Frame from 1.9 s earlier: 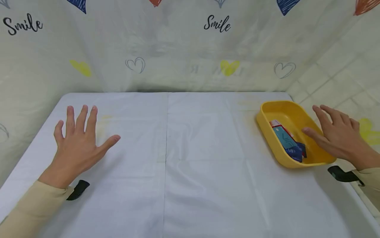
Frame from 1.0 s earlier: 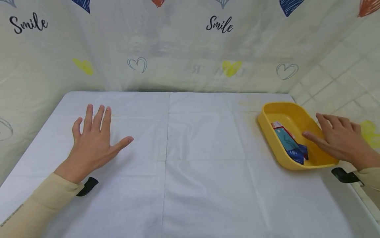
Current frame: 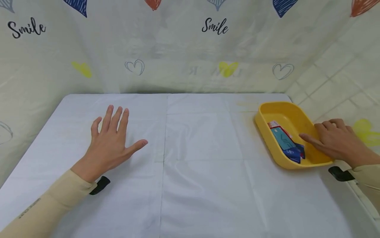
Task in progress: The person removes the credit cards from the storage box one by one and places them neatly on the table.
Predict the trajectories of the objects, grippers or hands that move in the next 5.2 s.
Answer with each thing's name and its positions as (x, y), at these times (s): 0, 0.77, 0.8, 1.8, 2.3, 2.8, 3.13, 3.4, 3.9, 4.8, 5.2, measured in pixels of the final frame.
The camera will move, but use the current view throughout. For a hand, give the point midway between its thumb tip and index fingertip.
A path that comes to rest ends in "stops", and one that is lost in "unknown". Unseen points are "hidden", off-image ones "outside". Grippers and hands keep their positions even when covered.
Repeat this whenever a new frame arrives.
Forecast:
yellow plastic storage box: (293, 136) (291, 137) (291, 137) (287, 140) (285, 141) (278, 143) (272, 144) (269, 144) (262, 146) (251, 148) (246, 149)
teal VIP card: (283, 138) (280, 140) (279, 140) (276, 142) (273, 142) (267, 144) (262, 145) (259, 146) (252, 148) (242, 150) (238, 150)
right hand: (318, 132) (322, 140) (322, 140) (319, 144) (316, 148) (311, 149) (304, 151) (302, 152) (294, 151) (282, 153) (276, 150)

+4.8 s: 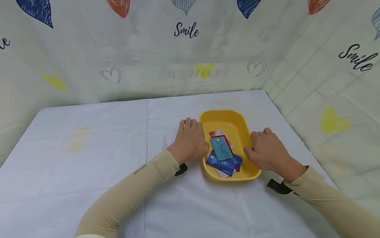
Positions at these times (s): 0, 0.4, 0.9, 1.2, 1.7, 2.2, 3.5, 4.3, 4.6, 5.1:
yellow plastic storage box: (229, 145) (225, 147) (219, 148) (216, 149) (211, 149) (206, 148) (191, 147) (173, 145) (163, 145) (151, 146)
teal VIP card: (221, 148) (218, 149) (212, 150) (209, 151) (205, 151) (201, 151) (188, 149) (170, 148) (161, 149) (151, 149)
left hand: (206, 136) (202, 138) (195, 140) (193, 140) (188, 139) (184, 139) (171, 138) (152, 138) (142, 137) (129, 139)
right hand: (259, 147) (253, 146) (247, 147) (244, 147) (239, 147) (234, 147) (220, 144) (201, 142) (192, 142) (181, 143)

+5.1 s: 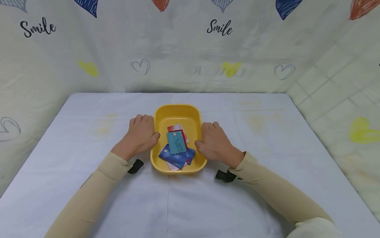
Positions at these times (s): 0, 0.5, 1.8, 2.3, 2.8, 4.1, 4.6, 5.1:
right hand: (207, 139) (201, 138) (201, 138) (201, 138) (199, 129) (180, 129) (179, 128) (179, 133)

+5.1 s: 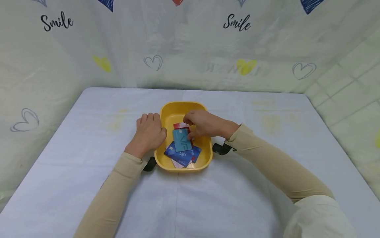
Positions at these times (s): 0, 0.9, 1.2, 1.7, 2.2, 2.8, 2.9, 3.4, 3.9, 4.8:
right hand: (190, 132) (185, 135) (185, 136) (184, 136) (186, 138) stops

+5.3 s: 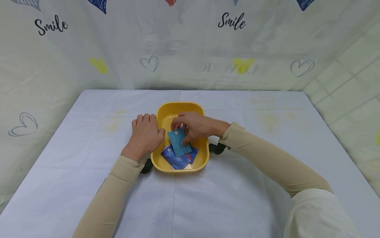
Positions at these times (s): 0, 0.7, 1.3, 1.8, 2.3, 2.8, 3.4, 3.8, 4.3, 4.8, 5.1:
teal VIP card: (179, 142) (178, 141) (177, 137) (177, 133) (178, 135) (178, 136) (182, 132) (185, 132) (189, 131) (193, 129) (196, 127)
right hand: (182, 139) (182, 136) (181, 132) (182, 128) (182, 128) (185, 129) (190, 122) (194, 121) (198, 121) (203, 119) (206, 117)

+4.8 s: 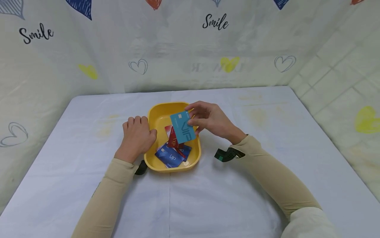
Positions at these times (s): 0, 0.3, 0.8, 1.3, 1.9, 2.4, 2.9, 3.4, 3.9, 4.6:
teal VIP card: (183, 127) (186, 126) (189, 123) (193, 120) (201, 114) (205, 111) (208, 111) (211, 111) (212, 112) (210, 115)
right hand: (191, 117) (194, 115) (198, 113) (203, 110) (211, 104) (216, 103) (219, 102) (221, 103) (222, 105) (220, 107)

